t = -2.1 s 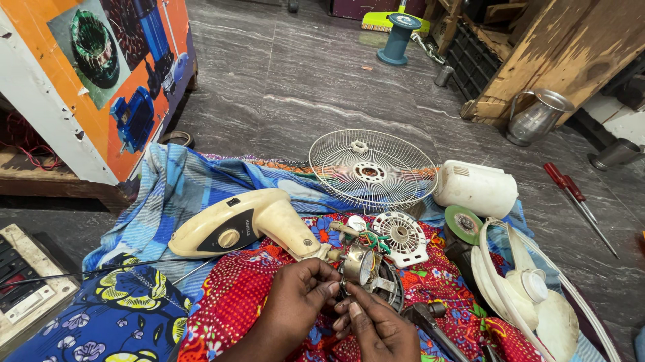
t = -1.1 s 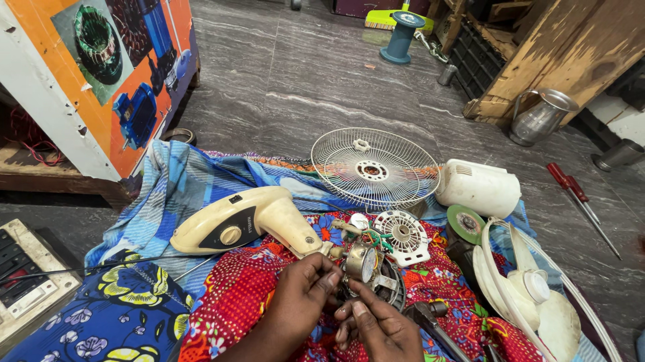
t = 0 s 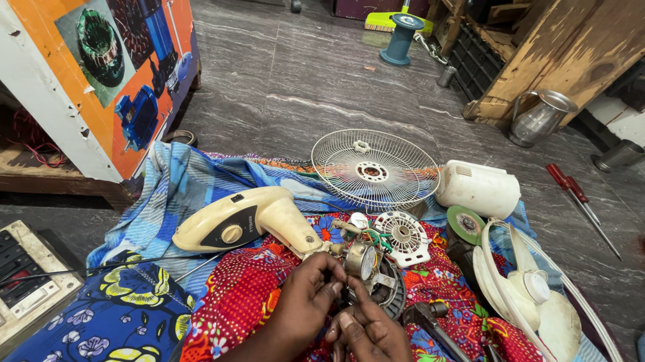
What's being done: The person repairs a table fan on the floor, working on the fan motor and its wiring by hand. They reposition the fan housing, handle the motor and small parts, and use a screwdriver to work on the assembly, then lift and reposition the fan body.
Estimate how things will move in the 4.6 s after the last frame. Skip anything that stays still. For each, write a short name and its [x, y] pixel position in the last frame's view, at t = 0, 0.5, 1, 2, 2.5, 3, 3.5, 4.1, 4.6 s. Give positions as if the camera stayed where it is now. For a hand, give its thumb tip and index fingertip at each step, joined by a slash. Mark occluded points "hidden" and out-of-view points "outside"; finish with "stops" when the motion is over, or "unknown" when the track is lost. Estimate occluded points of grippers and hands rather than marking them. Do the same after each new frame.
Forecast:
cream fan body with control knob: [263, 212] [263, 212] [263, 212] [263, 212] [263, 212] [263, 212] [257, 212] [350, 157] [352, 172]
silver fan motor with wiring: [361, 261] [359, 262] [360, 263] [361, 261] [357, 263] [352, 265] [340, 279] [367, 324] [320, 305]
left hand: [340, 287]/[342, 279] [338, 273]/[336, 282] [339, 278]/[338, 279] [339, 275]/[338, 279] [353, 295]/[338, 281] [330, 300]/[325, 280] [219, 236]/[207, 204] [307, 155]/[312, 120] [336, 164]/[338, 139]
right hand: [348, 317]/[351, 277] [346, 317]/[348, 280] [338, 319]/[350, 277] [335, 321]/[352, 277] [387, 303]/[406, 251] [389, 322]/[377, 249] [363, 333]/[366, 257] [349, 325]/[366, 282] [332, 330]/[361, 287]

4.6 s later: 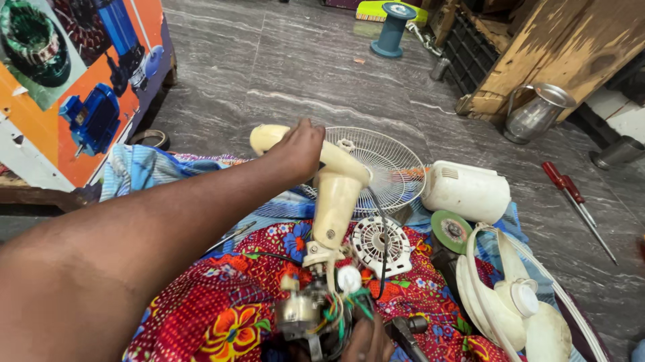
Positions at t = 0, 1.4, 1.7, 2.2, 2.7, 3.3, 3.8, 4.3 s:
cream fan body with control knob: [335, 173] [270, 195] stops
silver fan motor with wiring: [299, 314] [253, 313] [253, 313] [255, 312] [247, 311] [243, 315] stops
white slotted round motor cover: [381, 244] [381, 244] [381, 244] [381, 244] [381, 244] [381, 244] [383, 240] [418, 230]
left hand: [317, 165]/[320, 138] [293, 277]/[324, 235] [296, 275]/[304, 219] [260, 321]/[262, 285] [251, 319]/[251, 287] [246, 326]/[246, 293] [242, 337]/[240, 301] [244, 335]/[244, 296]
right hand: [312, 340]/[342, 295] [301, 318]/[294, 283] [309, 317]/[295, 295] [303, 323]/[295, 292] [299, 332]/[293, 290] [425, 264]/[424, 260] [413, 248]/[411, 248] [457, 248]/[455, 244]

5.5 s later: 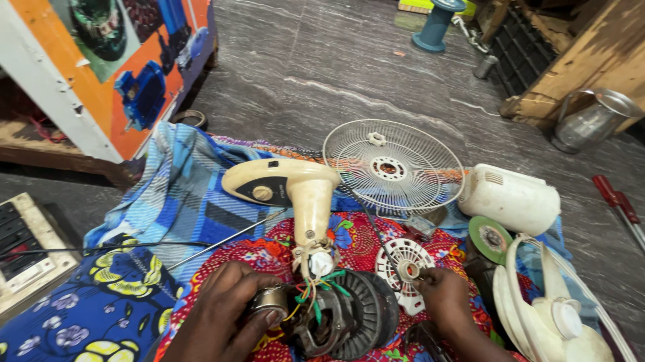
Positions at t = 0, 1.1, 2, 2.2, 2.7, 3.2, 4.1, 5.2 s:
silver fan motor with wiring: [268, 303] [284, 294] [287, 289] [288, 287] [291, 293] hidden hidden hidden
left hand: [272, 317]/[273, 283] [285, 309]/[288, 274] [287, 302]/[286, 273] [289, 299]/[289, 270] [292, 293]/[299, 272] [301, 311]/[297, 299] [320, 335]/[305, 318] [311, 337]/[306, 322]
right hand: [415, 283]/[420, 276] [345, 296]/[352, 285] [331, 291]/[333, 283] [321, 282]/[325, 276] [325, 293]/[326, 282] [317, 314]/[319, 307] [322, 340]/[321, 330] [330, 330]/[329, 315]

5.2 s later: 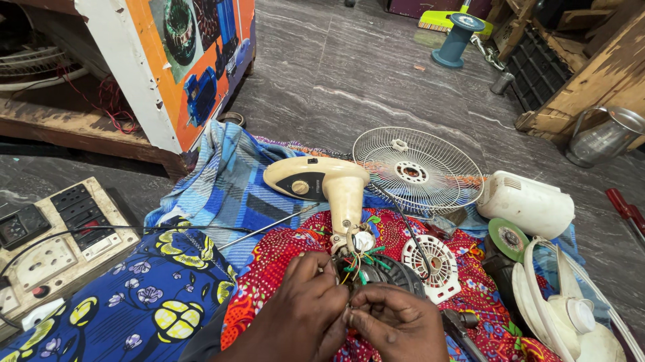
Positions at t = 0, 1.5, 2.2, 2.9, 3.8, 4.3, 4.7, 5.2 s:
left hand: [344, 316]/[340, 302] [334, 303]/[347, 275] [334, 246]/[329, 245] [328, 248]/[328, 251] stops
right hand: [357, 316]/[355, 302] [360, 280]/[346, 282] [365, 258]/[359, 250] [351, 268]/[349, 260] [342, 267]/[345, 261] [343, 268]/[347, 266] stops

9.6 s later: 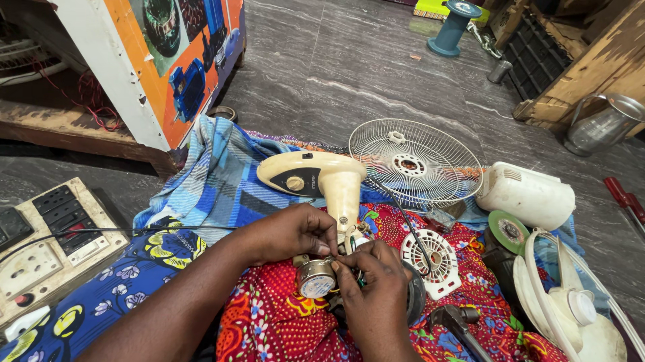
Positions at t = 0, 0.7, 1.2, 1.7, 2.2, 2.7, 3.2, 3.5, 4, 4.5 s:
left hand: [328, 255]/[332, 254] [328, 261]/[340, 254] [317, 258]/[327, 254] [323, 255]/[331, 256] [323, 288]/[329, 256] [326, 287]/[331, 248] [328, 285]/[327, 258] [329, 283]/[330, 258] [330, 283]/[335, 256] [324, 282]/[329, 255]

